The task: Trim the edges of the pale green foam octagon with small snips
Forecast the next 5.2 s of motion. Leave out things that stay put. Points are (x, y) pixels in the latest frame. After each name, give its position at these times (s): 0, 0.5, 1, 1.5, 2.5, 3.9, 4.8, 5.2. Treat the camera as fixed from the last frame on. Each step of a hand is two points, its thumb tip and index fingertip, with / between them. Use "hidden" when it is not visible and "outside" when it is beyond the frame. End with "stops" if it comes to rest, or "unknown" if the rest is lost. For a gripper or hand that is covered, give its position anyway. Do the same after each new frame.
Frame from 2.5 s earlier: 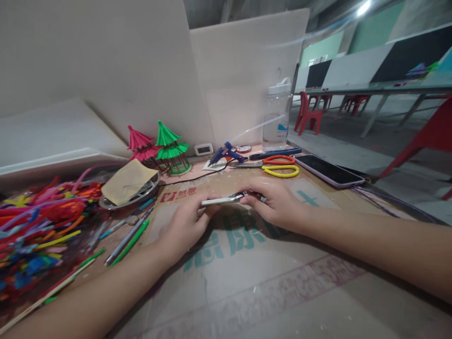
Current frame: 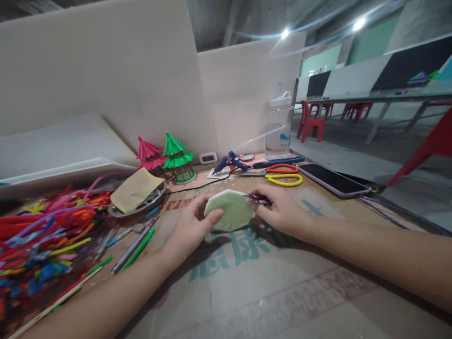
pale green foam octagon: (230, 210) (224, 205) (223, 207) (223, 206) (222, 210) (224, 214) (223, 203) (223, 205)
small metal snips: (258, 200) (247, 197) (245, 201) (246, 198) (244, 207) (241, 211) (250, 190) (246, 198)
left hand: (223, 208)/(221, 206) (217, 211)/(215, 209) (216, 212)/(216, 210) (215, 210)/(216, 208) (218, 213)/(220, 211) (220, 216)/(225, 214) (217, 210)/(222, 207) (215, 211)/(220, 204)
right hand: (250, 203)/(246, 204) (248, 199)/(238, 197) (247, 202)/(240, 202) (248, 201)/(240, 200) (245, 209)/(237, 206) (243, 213)/(235, 211) (249, 196)/(240, 189) (246, 202)/(240, 198)

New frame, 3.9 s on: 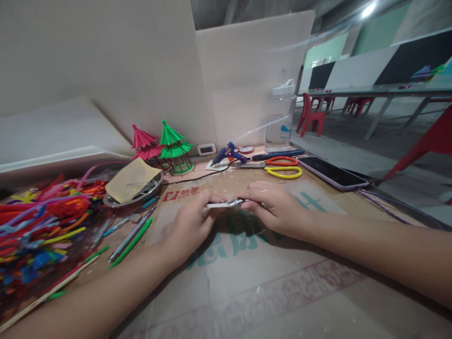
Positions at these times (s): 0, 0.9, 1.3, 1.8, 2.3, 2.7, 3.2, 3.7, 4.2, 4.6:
pale green foam octagon: (222, 205) (221, 194) (221, 196) (222, 199) (222, 196) (228, 199) (221, 197) stops
small metal snips: (239, 202) (249, 181) (244, 189) (244, 193) (245, 188) (256, 191) (247, 189) stops
left hand: (218, 207)/(223, 205) (215, 201)/(220, 198) (213, 202)/(218, 195) (213, 204)/(221, 197) (215, 202)/(219, 198) (222, 202)/(218, 195) (216, 201)/(220, 196) (216, 206)/(221, 204) (218, 207)/(220, 208) (215, 207)/(219, 203)
right hand: (242, 203)/(234, 202) (248, 186)/(239, 179) (245, 193)/(238, 189) (245, 193)/(239, 193) (247, 188)/(239, 188) (248, 195)/(242, 194) (246, 194)/(239, 189) stops

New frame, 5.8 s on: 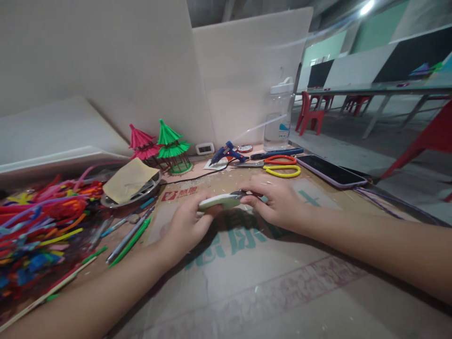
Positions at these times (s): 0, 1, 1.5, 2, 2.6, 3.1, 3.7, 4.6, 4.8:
small metal snips: (242, 193) (241, 195) (244, 188) (244, 183) (238, 198) stops
right hand: (241, 198)/(238, 193) (241, 200)/(237, 195) (242, 194)/(239, 188) (246, 189)/(236, 185) (240, 204)/(232, 198) (240, 203)/(232, 200) (240, 203)/(232, 200) (239, 208)/(231, 200) (238, 209)/(230, 202)

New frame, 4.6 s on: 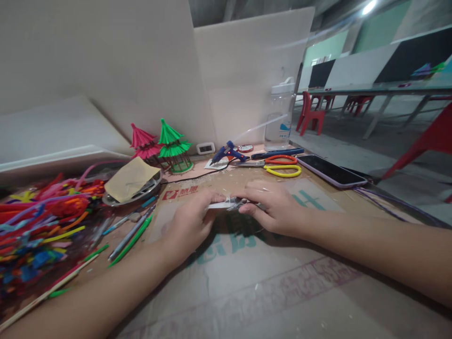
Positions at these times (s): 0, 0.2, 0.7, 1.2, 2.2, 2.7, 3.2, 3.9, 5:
pale green foam octagon: (222, 205) (222, 206) (222, 197) (220, 196) (222, 203) (223, 203) (221, 201) (225, 205) (226, 200)
small metal snips: (240, 201) (239, 201) (246, 181) (249, 187) (243, 192) (242, 193) (243, 192) (241, 195) (254, 189)
left hand: (214, 207)/(223, 202) (214, 208)/(225, 203) (218, 202)/(218, 198) (217, 201)/(221, 198) (217, 207)/(219, 203) (217, 208)/(220, 203) (217, 206)/(219, 202) (218, 213)/(223, 206) (222, 200)/(218, 195)
right hand: (240, 207)/(232, 199) (239, 208)/(231, 200) (244, 187)/(238, 181) (244, 193)/(239, 189) (242, 196)/(237, 192) (243, 196)/(238, 192) (242, 197)/(238, 191) (243, 199)/(239, 196) (244, 191)/(244, 197)

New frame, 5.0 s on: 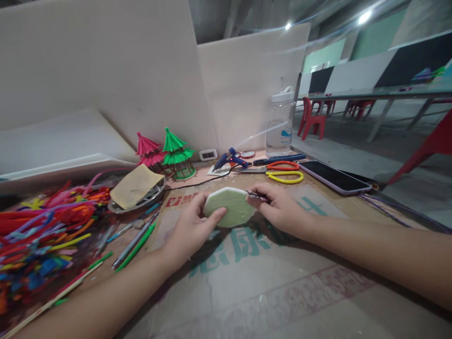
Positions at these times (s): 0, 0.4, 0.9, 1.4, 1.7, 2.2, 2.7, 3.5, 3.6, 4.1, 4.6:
pale green foam octagon: (230, 207) (223, 201) (223, 204) (223, 204) (223, 204) (223, 209) (223, 209) (224, 210) (224, 211) (225, 210) (263, 184)
small metal snips: (257, 196) (247, 193) (244, 198) (244, 200) (246, 198) (243, 204) (242, 204) (241, 206) (241, 207) (240, 207) (290, 171)
left hand: (225, 207)/(221, 202) (215, 206)/(214, 207) (217, 208)/(217, 205) (217, 208)/(218, 207) (217, 209)/(219, 207) (218, 211)/(221, 209) (219, 210)/(222, 208) (221, 214)/(225, 213) (220, 215)/(225, 213) (219, 213)/(225, 211) (215, 207)/(218, 196)
right hand: (247, 198)/(247, 204) (250, 195)/(242, 193) (246, 202)/(242, 201) (247, 199)/(242, 202) (246, 202)/(241, 200) (245, 206)/(239, 206) (245, 208)/(237, 204) (242, 212)/(235, 208) (242, 212)/(235, 208) (243, 205)/(235, 204) (276, 178)/(284, 185)

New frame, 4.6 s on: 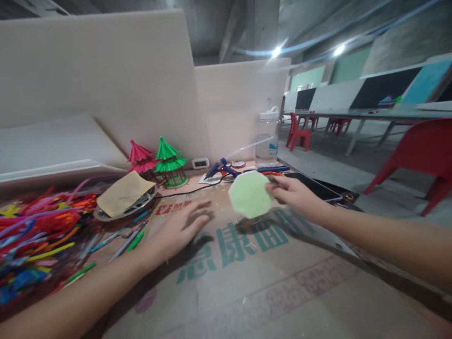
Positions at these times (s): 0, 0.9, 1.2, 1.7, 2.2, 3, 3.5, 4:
pale green foam octagon: (251, 194) (274, 178) (274, 180) (273, 179) (272, 178) (220, 222) stops
small metal snips: (274, 184) (295, 174) (295, 175) (295, 176) (294, 172) (249, 207) (235, 205) (233, 210)
left hand: (206, 216)/(209, 205) (287, 237)/(290, 252) (294, 272)/(293, 251) (268, 263)/(267, 247) (283, 275)/(284, 282) (217, 225)/(216, 215) (216, 226)/(217, 222) (215, 232)/(221, 220)
right hand: (262, 189)/(269, 196) (285, 177)/(292, 187) (284, 178)/(291, 187) (283, 177)/(292, 186) (284, 175)/(290, 185) (234, 206)/(236, 213) (240, 206)/(231, 203) (238, 212)/(231, 209)

